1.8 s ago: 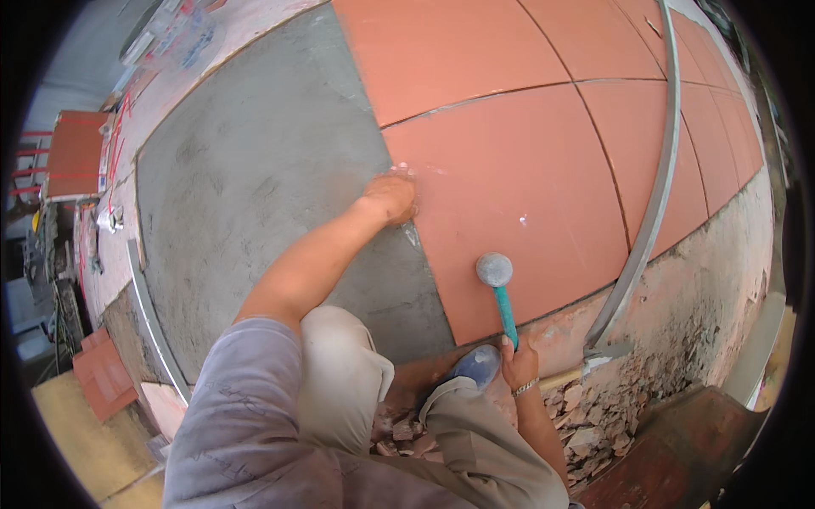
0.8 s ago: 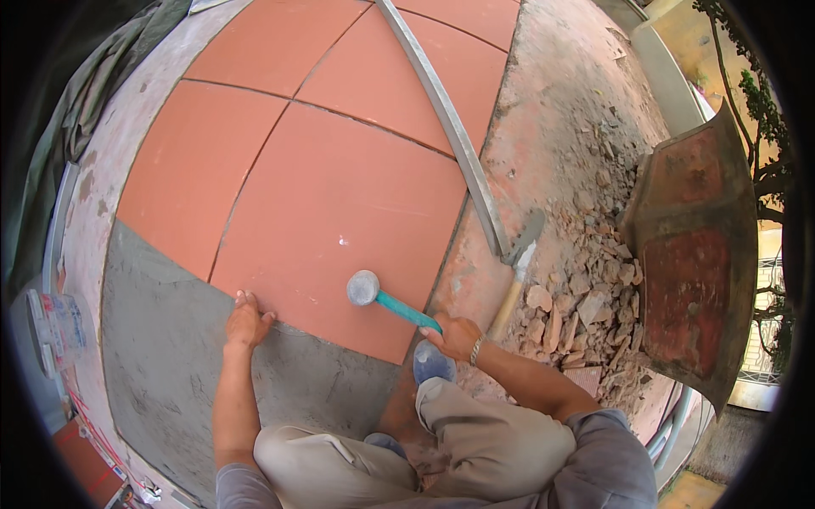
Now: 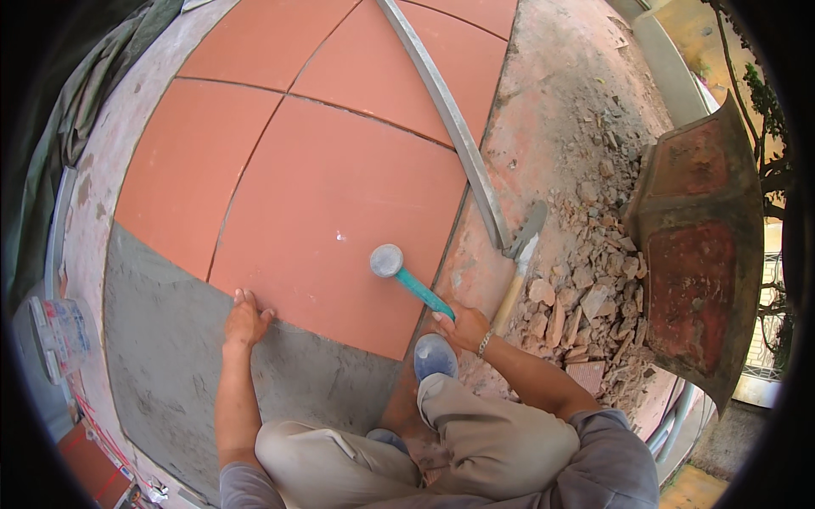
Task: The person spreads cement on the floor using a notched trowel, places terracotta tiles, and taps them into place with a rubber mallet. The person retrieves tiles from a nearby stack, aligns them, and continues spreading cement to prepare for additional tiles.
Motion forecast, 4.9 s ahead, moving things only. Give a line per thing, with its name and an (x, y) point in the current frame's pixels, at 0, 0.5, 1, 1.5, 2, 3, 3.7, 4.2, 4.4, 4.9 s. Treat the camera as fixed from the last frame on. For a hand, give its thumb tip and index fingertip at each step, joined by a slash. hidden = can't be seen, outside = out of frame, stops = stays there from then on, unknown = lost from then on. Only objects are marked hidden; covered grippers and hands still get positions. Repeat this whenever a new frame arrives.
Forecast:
rubber mallet with teal handle: (404, 277) (418, 284) (418, 284) (418, 284) (418, 284) (422, 286) (310, 473) hidden hidden hidden
long aluminium straightedge: (447, 108) (449, 116) (446, 114) (444, 108) outside stops
notched trowel with wooden handle: (525, 258) (525, 258) (525, 258) (525, 258) (526, 255) (532, 260) (559, 304) (648, 412) (611, 422) outside
left hand: (270, 313)/(247, 293) (269, 312)/(246, 293) (271, 313)/(246, 292) (270, 313)/(245, 290) (272, 312)/(245, 290) (436, 306)/(420, 313) (340, 490)/(330, 488) unknown
right hand: (436, 316)/(445, 314) (497, 247)/(512, 229) (489, 228)/(503, 222) (493, 228)/(508, 219) (514, 282)/(531, 283) (519, 278)/(528, 292) (558, 325)/(573, 336) (668, 422)/(679, 409) (657, 415)/(673, 391) outside

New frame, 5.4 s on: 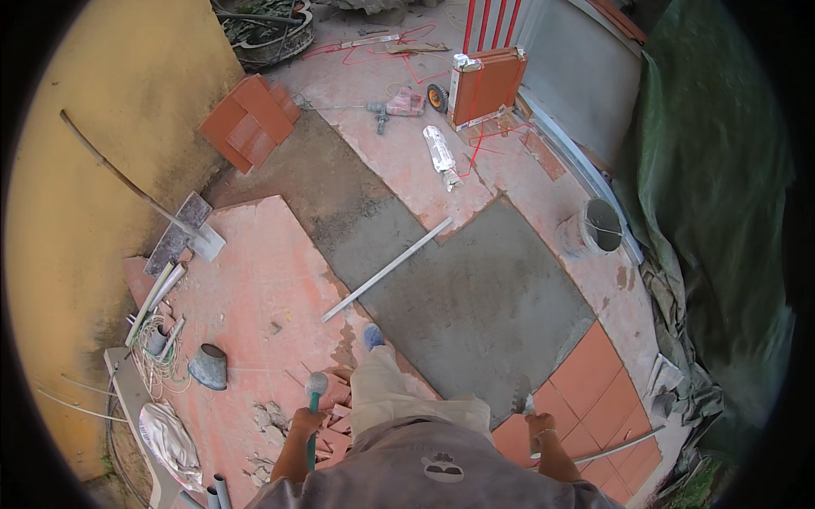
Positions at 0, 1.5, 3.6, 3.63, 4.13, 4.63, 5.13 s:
rubber mallet with teal handle: (315, 401) (493, 83) (562, 194) stops
notched trowel with wooden handle: (527, 405) (570, 219) (577, 260) (575, 261) (563, 265) stops
white and red plastic cement bucket: (595, 229) (595, 229) (536, 242) (535, 242) (531, 239) (526, 241) (524, 241)
left hand: (327, 413)/(321, 420) (491, 85)/(484, 82) (536, 200)/(527, 200) stops
right hand: (528, 416)/(537, 420) (559, 206)/(550, 213) (575, 236)/(568, 241) (572, 237)/(565, 242) (557, 245)/(551, 250) stops

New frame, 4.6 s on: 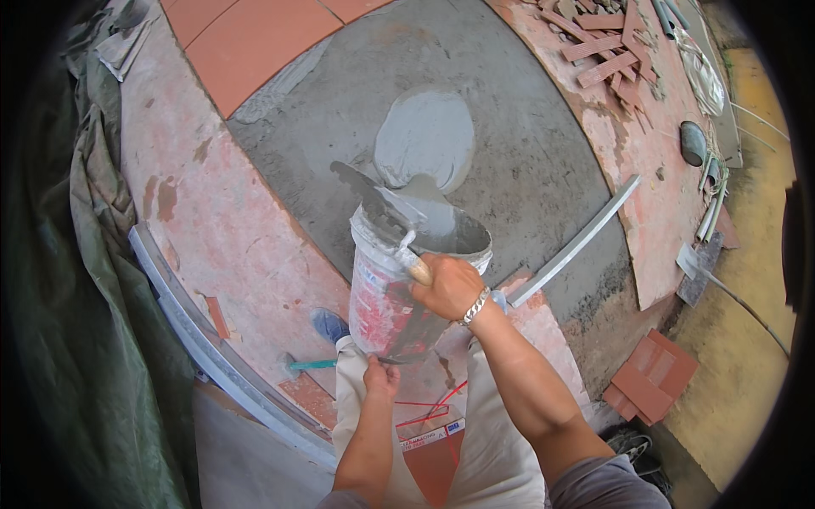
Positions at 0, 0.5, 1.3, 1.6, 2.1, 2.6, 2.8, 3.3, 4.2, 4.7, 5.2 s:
notched trowel with wooden handle: (393, 232) (399, 234) (643, 316) (668, 370) (633, 385) (617, 392) (635, 364) (459, 427) (461, 186) (420, 151) (305, 143)
white and red plastic cement bucket: (410, 280) (413, 278) (526, 312) (603, 333) (592, 362) (576, 372) (580, 375) (524, 389) (496, 329) stops
left hand: (369, 353)/(381, 354) (372, 354)/(383, 354) (388, 280)/(388, 286) (427, 369)/(412, 354) (456, 481)/(447, 468) (472, 498)/(463, 487) (437, 491)/(428, 481) (234, 492)/(246, 484) (200, 176)/(194, 152) (203, 181)/(196, 154) (203, 183)/(198, 153)
right hand: (415, 287)/(425, 272) (422, 292)/(430, 276) (613, 405)/(613, 389) (636, 416)/(632, 416) (610, 401)/(609, 402) (610, 390)/(609, 389) (613, 385)/(614, 388) (415, 466)/(424, 478) (436, 205)/(447, 215) (399, 179)/(412, 184) (305, 181)/(318, 177)

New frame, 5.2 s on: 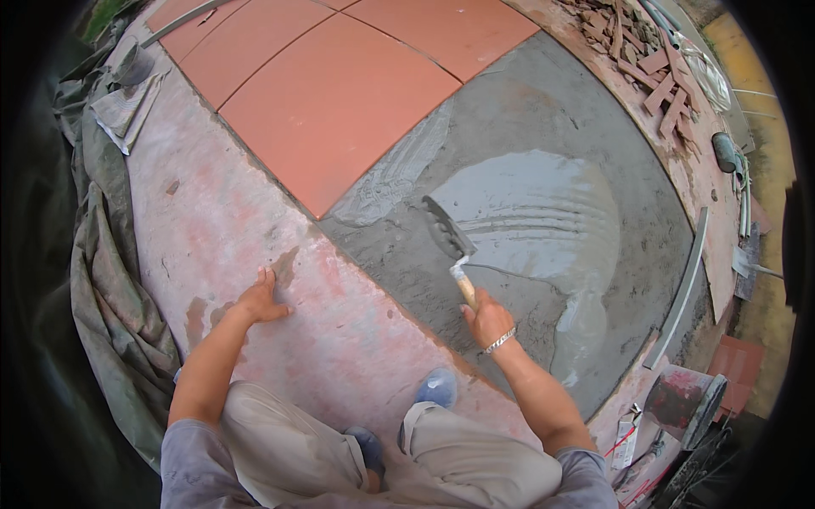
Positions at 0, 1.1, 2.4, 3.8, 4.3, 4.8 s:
notched trowel with wooden handle: (455, 252) (481, 182) (429, 234) (461, 127) (495, 116) (527, 176)
right hand: (469, 306)/(483, 297) (483, 234)/(497, 224) (478, 269)/(476, 249) (497, 115)/(501, 108) (534, 126)/(541, 121) (533, 215)/(545, 223)

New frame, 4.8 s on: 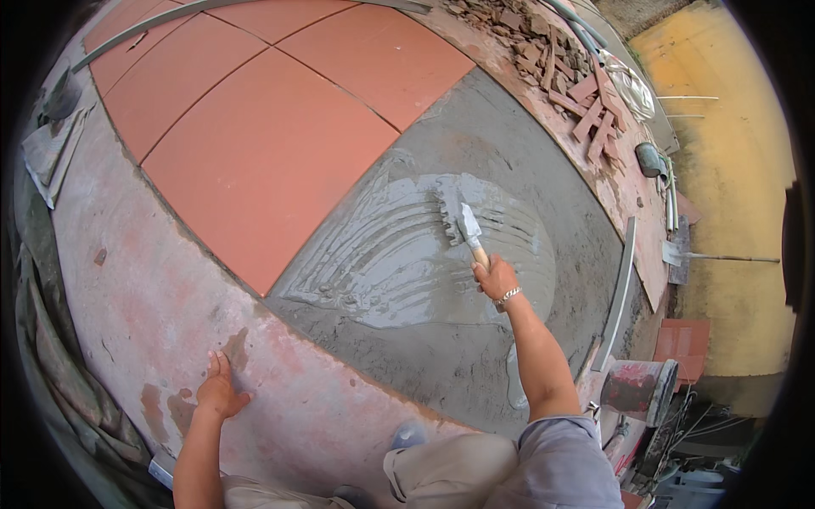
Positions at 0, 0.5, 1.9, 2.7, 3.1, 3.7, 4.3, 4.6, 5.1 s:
notched trowel with wooden handle: (466, 225) (556, 284) (386, 251) (347, 297) (420, 354) (539, 354) (535, 306) (493, 327) (434, 372)
right hand: (475, 264)/(486, 268) (536, 301)/(542, 301) (414, 304)/(409, 281) (406, 318)/(390, 305) (469, 378)/(456, 365) (524, 390)/(538, 377) (526, 350)/(535, 335) (500, 372)/(507, 352) (465, 407)/(463, 388)

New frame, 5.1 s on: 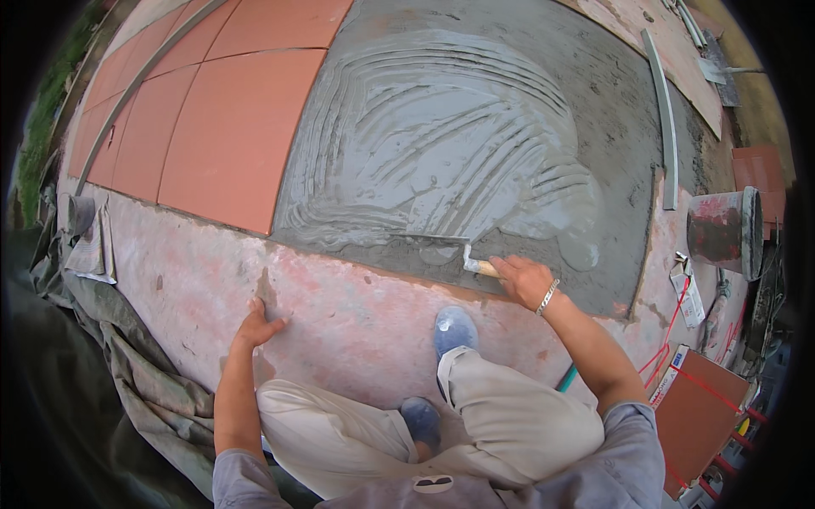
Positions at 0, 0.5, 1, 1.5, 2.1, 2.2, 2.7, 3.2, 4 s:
notched trowel with wooden handle: (456, 247) (439, 247) (377, 195) (374, 239) (534, 244) (483, 187) (449, 115) (584, 227) (624, 184)
right hand: (507, 279)/(495, 256) (486, 286)/(475, 264) (394, 262)/(405, 242) (358, 295)/(376, 282) (486, 272)/(500, 274) (444, 232)/(461, 231) (418, 141)/(432, 143) (552, 236)/(558, 242) (605, 241)/(616, 237)

